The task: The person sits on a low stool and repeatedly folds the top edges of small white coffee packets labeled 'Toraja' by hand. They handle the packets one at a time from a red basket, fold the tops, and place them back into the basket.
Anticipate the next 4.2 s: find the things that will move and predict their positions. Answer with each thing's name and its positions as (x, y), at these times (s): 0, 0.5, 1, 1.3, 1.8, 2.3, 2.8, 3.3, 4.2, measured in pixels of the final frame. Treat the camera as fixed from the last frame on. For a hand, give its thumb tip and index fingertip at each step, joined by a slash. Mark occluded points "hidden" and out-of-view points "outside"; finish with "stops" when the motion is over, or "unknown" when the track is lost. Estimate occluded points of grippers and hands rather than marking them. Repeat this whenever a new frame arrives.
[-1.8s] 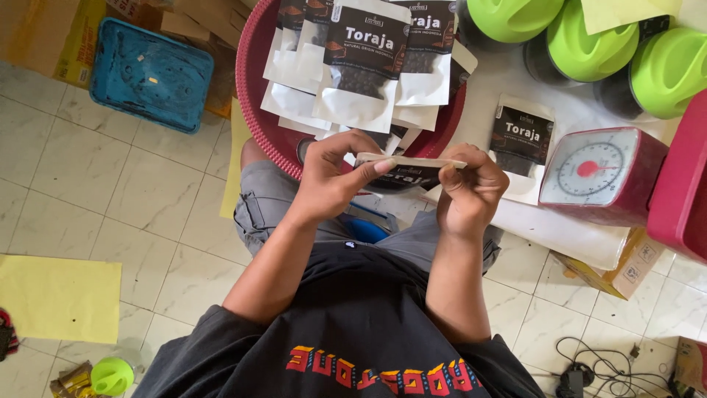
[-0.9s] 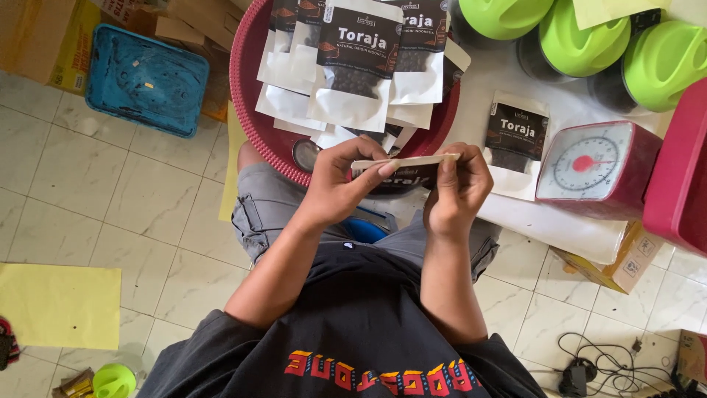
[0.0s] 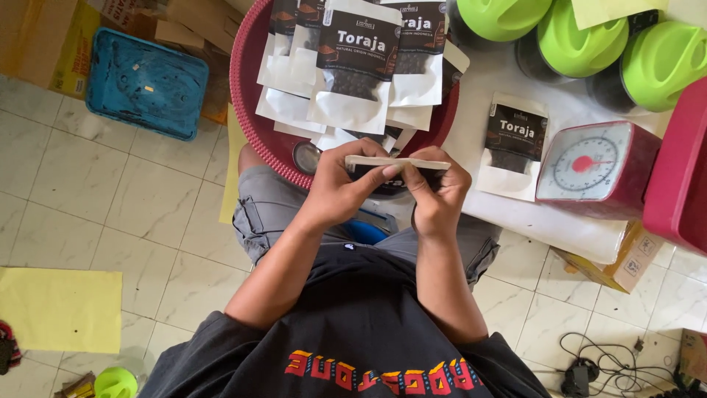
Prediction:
left hand: (394, 163)/(393, 165) (392, 166)/(394, 171) (388, 166)/(381, 168) (382, 165)/(372, 165) (365, 152)/(358, 154) (368, 154)/(360, 160) (388, 174)/(385, 168) (390, 168)/(385, 169) (384, 169)/(370, 168)
right hand: (404, 162)/(406, 168) (400, 167)/(405, 171) (402, 166)/(408, 173) (408, 164)/(414, 170) (431, 159)/(432, 163) (434, 160)/(435, 168) (406, 173)/(416, 177) (391, 170)/(401, 173) (453, 148)/(443, 160)

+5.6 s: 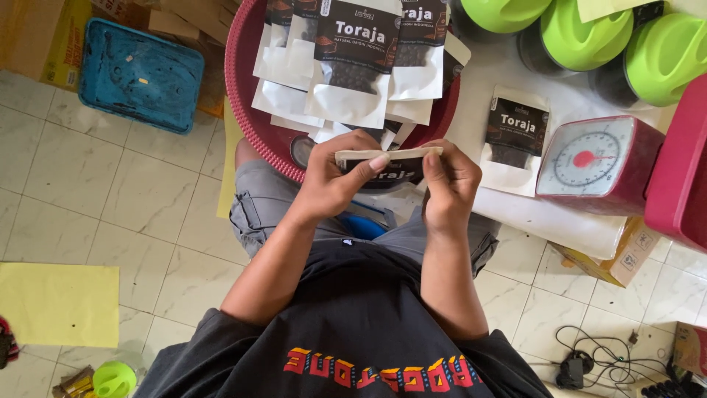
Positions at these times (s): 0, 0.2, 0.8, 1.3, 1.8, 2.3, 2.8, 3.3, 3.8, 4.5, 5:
black and white Toraja coffee packet: (391, 171) (391, 171) (374, 129) (459, 67) (413, 46) stops
black and white Toraja coffee packet: (514, 142) (514, 142) (514, 142) (514, 142) (514, 142) (514, 142) (512, 143) (489, 153) (546, 138) (524, 160) (477, 172)
left hand: (384, 157)/(382, 168) (386, 156)/(382, 167) (338, 106)/(342, 100) (391, 136)/(387, 130) (367, 133)/(364, 96) (379, 139)/(370, 100) (422, 159)/(426, 149) (426, 161)/(430, 152) (427, 168)/(429, 157) (492, 178)/(480, 123) (462, 172)/(455, 165)
right hand: (425, 154)/(413, 157) (426, 148)/(412, 152) (426, 152)/(419, 160) (478, 128)/(476, 118) (427, 97)/(452, 75) (461, 105)/(467, 95) (469, 171)/(486, 151) (443, 163)/(522, 131) (485, 138)/(588, 144) (464, 165)/(561, 182) (473, 164)/(475, 168)

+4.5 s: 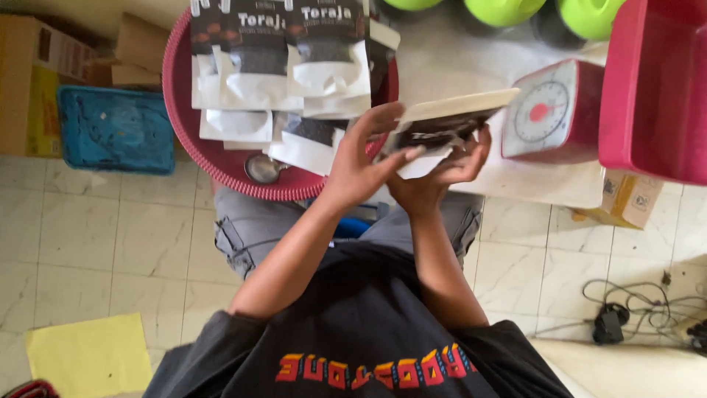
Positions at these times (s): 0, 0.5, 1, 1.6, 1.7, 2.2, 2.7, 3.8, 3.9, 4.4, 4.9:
black and white Toraja coffee packet: (442, 130) (400, 153) (379, 161) (352, 167) (348, 165) (361, 156) (369, 153) (363, 163) (360, 162) (353, 162) (349, 162)
left hand: (422, 155)/(400, 104) (390, 156)/(382, 150) (379, 150)/(369, 148) (359, 153)/(358, 154) (358, 154)/(354, 154) (351, 145)/(345, 144) (341, 138)/(337, 145) (375, 166)/(363, 159) (369, 162)/(363, 158) (364, 161)/(362, 158) (359, 160)/(354, 158)
right hand: (403, 148)/(489, 143) (407, 145)/(412, 149) (393, 140)/(400, 153) (360, 150)/(370, 157) (357, 150)/(366, 156) (398, 139)/(403, 142) (417, 133)/(417, 137) (376, 154)/(387, 157) (375, 154)/(384, 158) (364, 159)/(373, 161) (360, 158)/(372, 160)

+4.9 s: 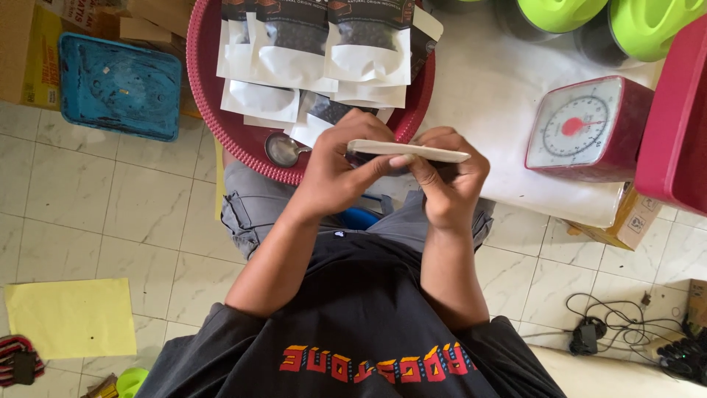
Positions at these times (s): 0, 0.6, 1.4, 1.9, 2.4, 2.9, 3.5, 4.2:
black and white Toraja coffee packet: (404, 160) (413, 150) (421, 165) (409, 163) (409, 147) (414, 148) (341, 125) (302, 27)
left hand: (406, 157)/(400, 154) (384, 146)/(372, 146) (395, 145)/(392, 148) (410, 155)/(405, 158) (395, 143)/(382, 141) (378, 134)/(388, 143) (287, 93)/(298, 89) (240, 117)/(243, 110)
right hand: (404, 154)/(414, 157) (444, 146)/(447, 151) (418, 156)/(428, 158) (411, 160)/(416, 158) (445, 142)/(447, 149) (473, 136)/(454, 143) (372, 164)/(368, 172) (358, 117)/(374, 76)

